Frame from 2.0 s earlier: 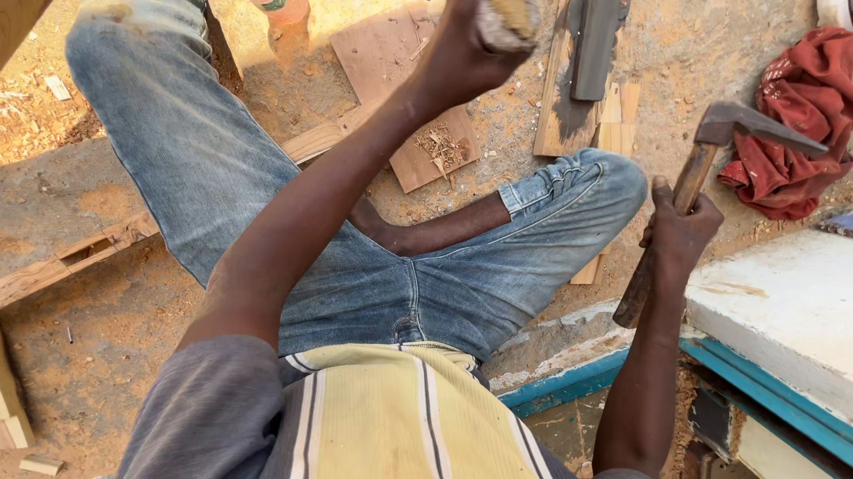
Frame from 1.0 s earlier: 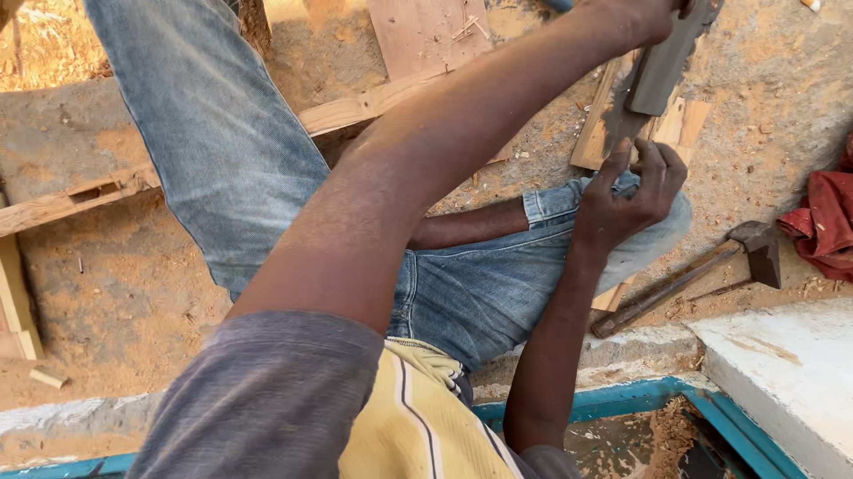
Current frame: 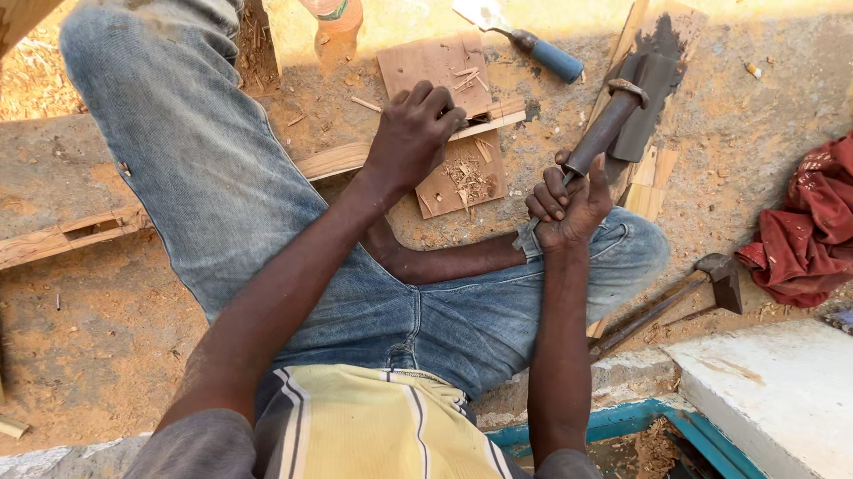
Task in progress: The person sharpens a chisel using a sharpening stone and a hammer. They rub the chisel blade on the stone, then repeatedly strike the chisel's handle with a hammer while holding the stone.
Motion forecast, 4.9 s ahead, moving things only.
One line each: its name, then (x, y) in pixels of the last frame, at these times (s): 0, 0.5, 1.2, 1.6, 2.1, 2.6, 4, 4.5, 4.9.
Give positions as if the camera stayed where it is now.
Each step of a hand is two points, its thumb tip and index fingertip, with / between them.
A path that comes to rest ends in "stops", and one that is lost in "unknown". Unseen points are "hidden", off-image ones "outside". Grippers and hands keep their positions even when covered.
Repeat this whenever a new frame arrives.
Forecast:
adze-style hammer with wooden handle: (669, 299) (669, 299) (669, 299) (669, 299) (669, 299) (669, 299) (687, 323) (769, 400) (689, 171)
mortise chisel with mushroomed handle: (584, 153) (577, 146) (547, 134) (554, 135) (560, 139) (498, 73) hidden hidden hidden
long wooden plank with mortise slots: (320, 165) (300, 187) (293, 174) (306, 172) (326, 192) (335, 168) stops
left hand: (453, 122)/(459, 111) (155, 199)/(131, 195) (193, 231)/(160, 191) (201, 214)/(189, 182) (189, 253)/(171, 232) (554, 54)/(545, 47) unknown
right hand: (604, 158)/(562, 160) (547, 154)/(550, 151) (523, 142)/(529, 139) (528, 142)/(533, 145) (537, 152)/(535, 151) (512, 157)/(544, 119) (653, 335)/(658, 335) (789, 394)/(787, 397) (705, 222)/(719, 222)

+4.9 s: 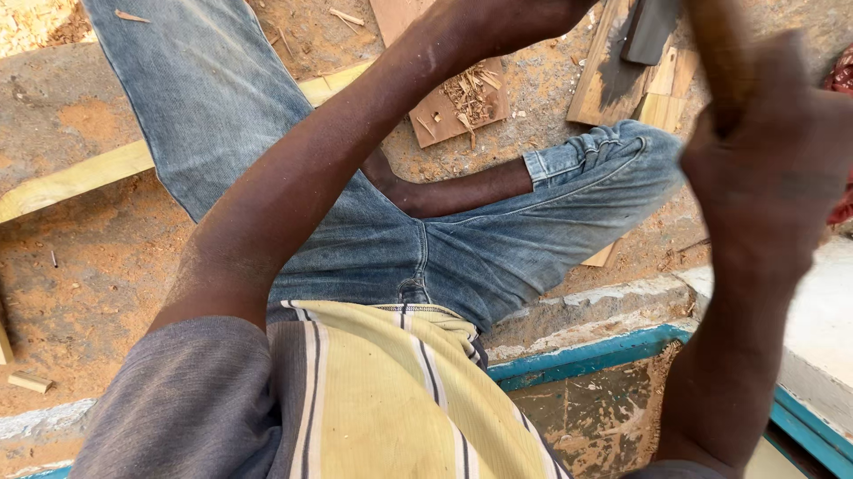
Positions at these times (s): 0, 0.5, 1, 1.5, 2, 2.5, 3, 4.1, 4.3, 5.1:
adze-style hammer with wooden handle: (720, 53) (850, 139) outside (676, 88) (611, 112) (629, 200) (627, 217) (640, 203) stops
mortise chisel with mushroomed handle: hidden outside outside outside (492, 8) (383, 70) outside (407, 9) outside outside
right hand: (732, 120)/(749, 116) (804, 66)/outside (781, 119)/(822, 134) (652, 136)/(670, 143) (616, 154)/(635, 144) (571, 231)/(584, 232) (572, 247)/(584, 246) (608, 231)/(593, 242) (609, 220)/(596, 237) (611, 218)/(596, 235)

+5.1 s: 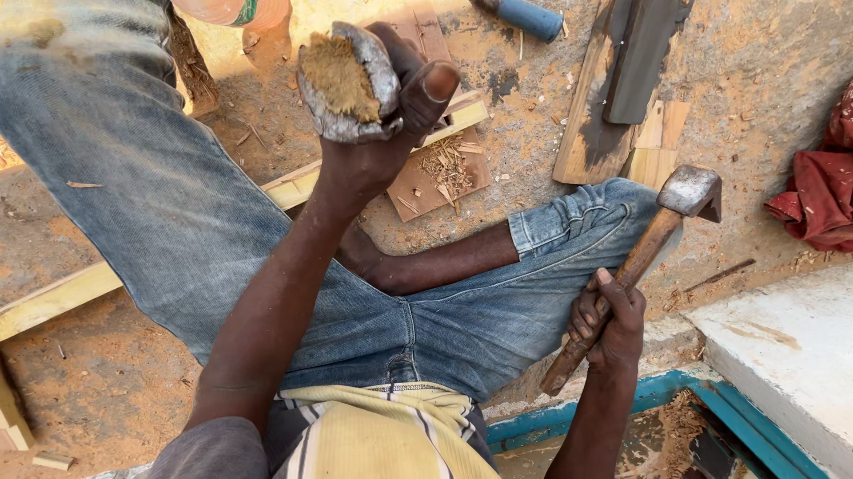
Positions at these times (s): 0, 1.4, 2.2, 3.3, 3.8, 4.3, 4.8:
adze-style hammer with wooden handle: (637, 262) (631, 268) (629, 267) (628, 266) (644, 262) (620, 182) (655, 154)
mortise chisel with mushroomed handle: (363, 93) (377, 126) (374, 95) (407, 102) (391, 71) (427, 91) (478, 73)
left hand: (435, 98)/(419, 72) (466, 110)/(430, 125) (447, 87)/(421, 97) (481, 104)/(456, 98) (463, 78)/(438, 82) (486, 82)/(457, 53) (524, 86)/(509, 47)
right hand: (607, 274)/(593, 290) (603, 276)/(589, 289) (602, 272)/(588, 286) (591, 269)/(590, 288) (591, 265)/(595, 276) (668, 200)/(697, 179) (690, 192)/(714, 180)

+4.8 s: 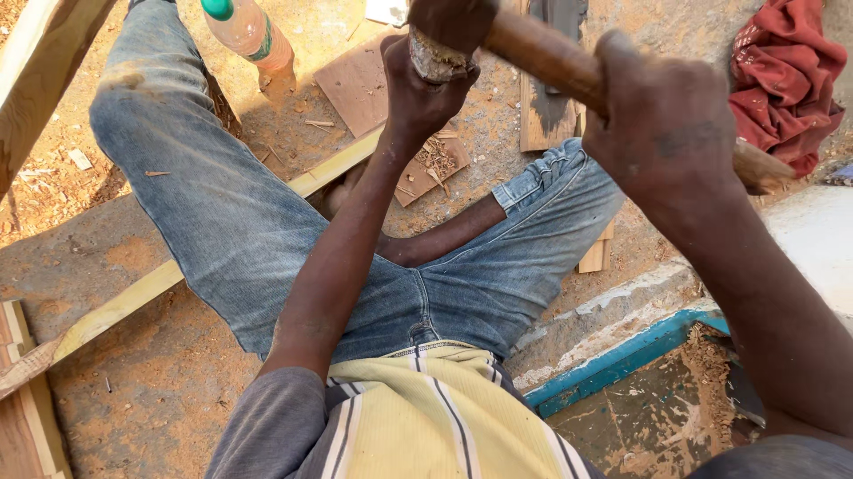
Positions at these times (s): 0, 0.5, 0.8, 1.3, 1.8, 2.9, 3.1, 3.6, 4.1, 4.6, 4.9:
adze-style hammer with wooden handle: (566, 69) (645, 60) (622, 75) (706, 169) (628, 77) (631, 63) (711, 136) (617, 159) (612, 200) stops
mortise chisel with mushroomed handle: (437, 63) (447, 54) (461, 44) (444, 57) (463, 58) (511, 40) (512, 36) (403, 106) (484, 63) (458, 115) (416, 125)
left hand: (472, 65)/(455, 39) (482, 64)/(468, 55) (505, 53)/(485, 41) (488, 69)/(470, 50) (496, 65)/(476, 41) (537, 58)/(507, 44) (535, 61)/(500, 38) (480, 100)/(445, 58) (502, 88)/(472, 80) (487, 125)/(478, 91) (462, 142)/(435, 94)
right hand: (600, 91)/(611, 74) (587, 95)/(628, 73) (591, 96)/(620, 93) (700, 99)/(708, 109) (612, 93)/(645, 91) (628, 102)/(650, 106) (651, 104)/(679, 113) (577, 186)/(596, 193) (575, 208)/(587, 225) (584, 212)/(597, 230) (580, 214)/(592, 231)

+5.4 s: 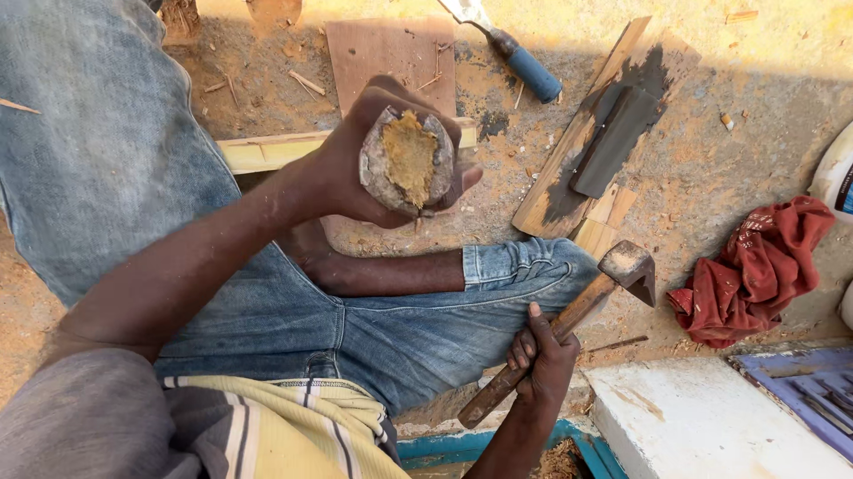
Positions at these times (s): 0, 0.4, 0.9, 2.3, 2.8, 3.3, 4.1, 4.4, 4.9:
adze-style hammer with wooden handle: (569, 319) (568, 321) (567, 318) (594, 345) outside (729, 375) (656, 325) (666, 342) (647, 325)
mortise chisel with mushroomed handle: (408, 157) (449, 226) (426, 194) (573, 231) (594, 195) (584, 188) (564, 181) (562, 184) (557, 180)
left hand: (455, 214)/(459, 154) (442, 254)/(464, 197) (432, 225)/(443, 177) (605, 285)/(613, 257) (654, 256)/(681, 198) (650, 244)/(656, 200) (626, 238)/(633, 191) (621, 235)/(627, 188) (621, 239)/(641, 184)
right hand: (537, 309)/(537, 325) (540, 307)/(540, 326) (538, 307)/(537, 322) (596, 337)/(561, 343) (758, 419)/(773, 433) (621, 327)/(643, 356) (597, 317)/(609, 330) (607, 323)/(619, 339) (579, 309)/(601, 317)

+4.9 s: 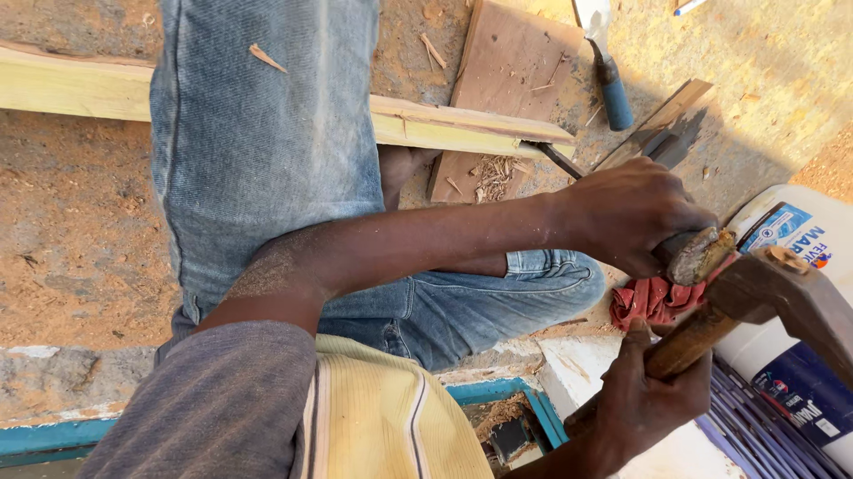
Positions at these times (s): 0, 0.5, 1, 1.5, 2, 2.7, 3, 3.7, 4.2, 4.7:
adze-style hammer with wooden handle: (690, 342) (698, 350) (668, 357) (756, 430) (756, 435) (733, 377) (689, 339) (686, 336) (699, 412) (712, 377)
left hand: (671, 272)/(702, 237) (671, 256)/(681, 225) (703, 264)/(712, 238) (685, 271)/(708, 238) (698, 270)/(713, 240) (688, 266)/(702, 239) (694, 262)/(706, 238) (672, 266)/(682, 237) (709, 270)/(719, 244) (688, 267)/(702, 240)
right hand: (635, 320)/(652, 329) (638, 331)/(653, 341) (603, 327)/(619, 341) (683, 348)/(691, 372) (695, 363)/(705, 392) (667, 339)/(685, 357) (635, 321)/(655, 330) (634, 327)/(654, 333) (642, 359)/(649, 381) (652, 342)/(663, 356)

